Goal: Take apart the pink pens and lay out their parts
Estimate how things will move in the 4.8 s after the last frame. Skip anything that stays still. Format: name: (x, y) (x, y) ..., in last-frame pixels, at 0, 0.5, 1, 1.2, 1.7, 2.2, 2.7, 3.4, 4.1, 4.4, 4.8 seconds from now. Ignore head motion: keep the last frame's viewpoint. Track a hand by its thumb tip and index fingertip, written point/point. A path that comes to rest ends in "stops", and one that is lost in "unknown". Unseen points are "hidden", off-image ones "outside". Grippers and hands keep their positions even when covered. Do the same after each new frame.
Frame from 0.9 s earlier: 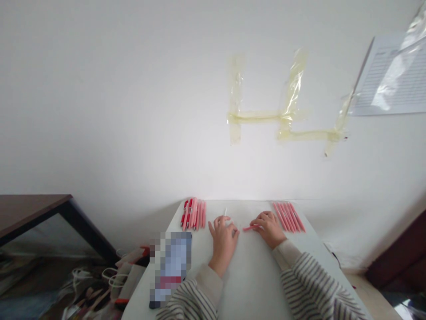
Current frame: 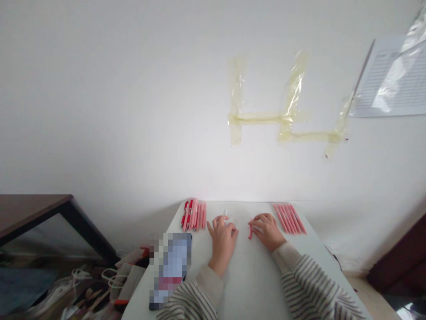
white pen refill: (225, 213) (225, 213) (225, 213) (225, 213) (225, 213) (225, 213) (225, 218) (227, 217) (242, 224) stops
pink pen grip section: hidden hidden hidden hidden hidden hidden hidden (222, 225) (232, 226) stops
left hand: (236, 232)/(236, 232) (234, 231)/(235, 230) (233, 228)/(232, 230) (232, 228)/(232, 230) (233, 228)/(232, 230) (233, 228)/(232, 229) (221, 225)/(219, 223) (221, 224)/(220, 225) (233, 228)/(233, 227) (234, 229)/(234, 227) (231, 226)/(231, 227)
right hand: (253, 228)/(248, 224) (250, 233)/(246, 226) (253, 228)/(245, 221) (253, 229)/(245, 221) (250, 230)/(245, 221) (249, 232)/(245, 220) (255, 226)/(250, 216) (257, 227)/(252, 218) (252, 224)/(247, 216) (252, 224)/(249, 224) (256, 220)/(252, 220)

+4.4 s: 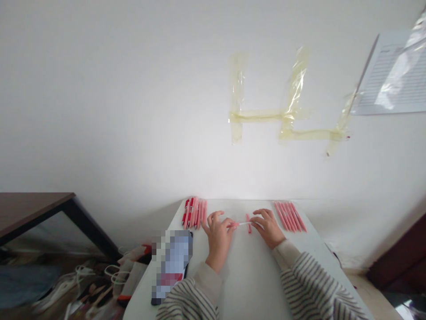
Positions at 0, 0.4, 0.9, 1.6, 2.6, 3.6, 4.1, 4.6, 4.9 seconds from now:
pink pen grip section: (234, 225) (231, 224) (230, 223) (222, 222) (220, 222) (220, 222) (220, 221) hidden hidden
left hand: (234, 227)/(234, 225) (231, 224)/(231, 224) (229, 223)/(229, 224) (220, 222)/(219, 224) (218, 223)/(216, 223) (218, 223)/(216, 224) (218, 224)/(217, 223) (226, 226)/(224, 220) (233, 226)/(233, 222)
right hand: (253, 222)/(249, 222) (256, 218)/(253, 218) (259, 215)/(255, 215) (258, 216)/(256, 215) (259, 216)/(256, 215) (259, 216)/(256, 216) (258, 216)/(256, 216) (258, 217)/(255, 216) (255, 218)/(252, 218)

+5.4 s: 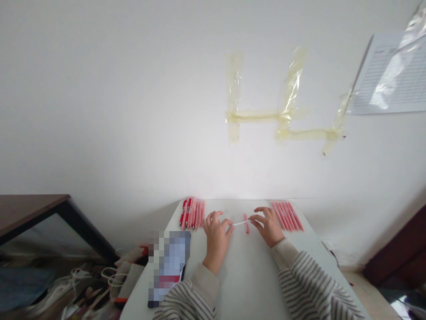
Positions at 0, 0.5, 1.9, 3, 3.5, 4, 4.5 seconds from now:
white pen refill: (240, 223) (241, 222) (228, 221) (229, 222) stops
left hand: (231, 226)/(233, 225) (230, 225)/(232, 225) (227, 229)/(225, 229) (230, 225)/(226, 231) (218, 224)/(216, 223) (216, 225)/(214, 225) (218, 223)/(217, 223)

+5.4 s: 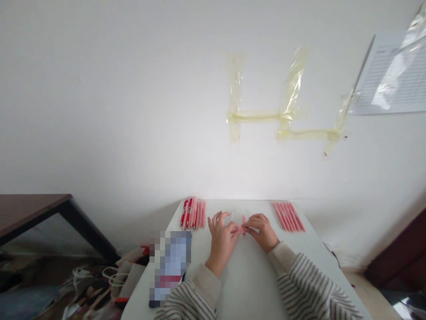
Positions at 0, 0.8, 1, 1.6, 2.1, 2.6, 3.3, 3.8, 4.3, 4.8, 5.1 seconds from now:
pink pen grip section: (240, 230) (240, 226) (239, 226) (239, 223) (239, 223) (233, 218) (219, 220) stops
left hand: (238, 230)/(238, 230) (233, 228)/(235, 227) (232, 227)/(234, 225) (234, 225)/(235, 223) (233, 225)/(234, 223) (226, 223)/(227, 222) (216, 227)/(215, 226) (216, 228)/(214, 226) (216, 227)/(214, 226) (217, 227)/(215, 225) (227, 227)/(227, 226)
right hand: (244, 228)/(241, 227) (247, 224)/(245, 223) (248, 224)/(245, 222) (249, 226)/(245, 223) (249, 224)/(245, 222) (252, 222)/(248, 217) (252, 223)/(249, 221) stops

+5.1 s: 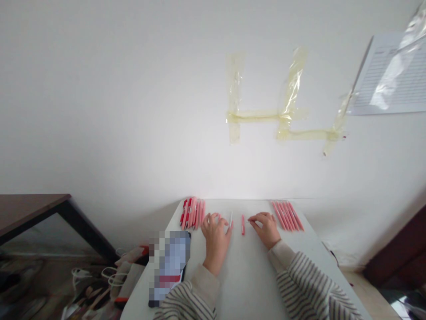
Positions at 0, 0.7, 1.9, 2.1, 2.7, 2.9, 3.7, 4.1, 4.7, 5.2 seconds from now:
left hand: (227, 227)/(227, 225) (240, 232)/(240, 231) (224, 226)/(226, 227) (223, 227)/(223, 226) (225, 228)/(224, 226) (225, 228)/(224, 227) (224, 228)/(223, 224) stops
right hand: (251, 222)/(248, 222) (244, 227)/(243, 227) (248, 224)/(243, 222) (248, 225)/(243, 223) (250, 224)/(244, 223) (250, 224)/(245, 223) (249, 224)/(244, 223) (250, 224)/(244, 223) (244, 214)/(239, 213) (234, 214)/(228, 214)

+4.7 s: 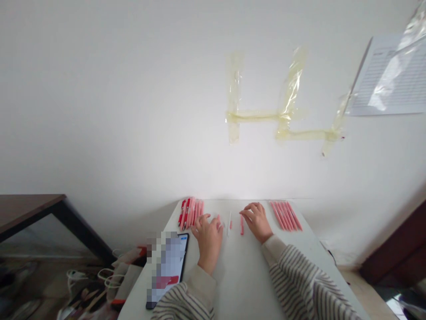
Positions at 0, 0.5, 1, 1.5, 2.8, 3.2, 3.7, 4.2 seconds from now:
white pen refill: (229, 222) (228, 222) (228, 225) (227, 226) (241, 223) stops
right hand: (243, 214)/(238, 213) (232, 215)/(227, 214) (231, 214)/(228, 217) (231, 213)/(229, 216) (253, 218)/(249, 219) stops

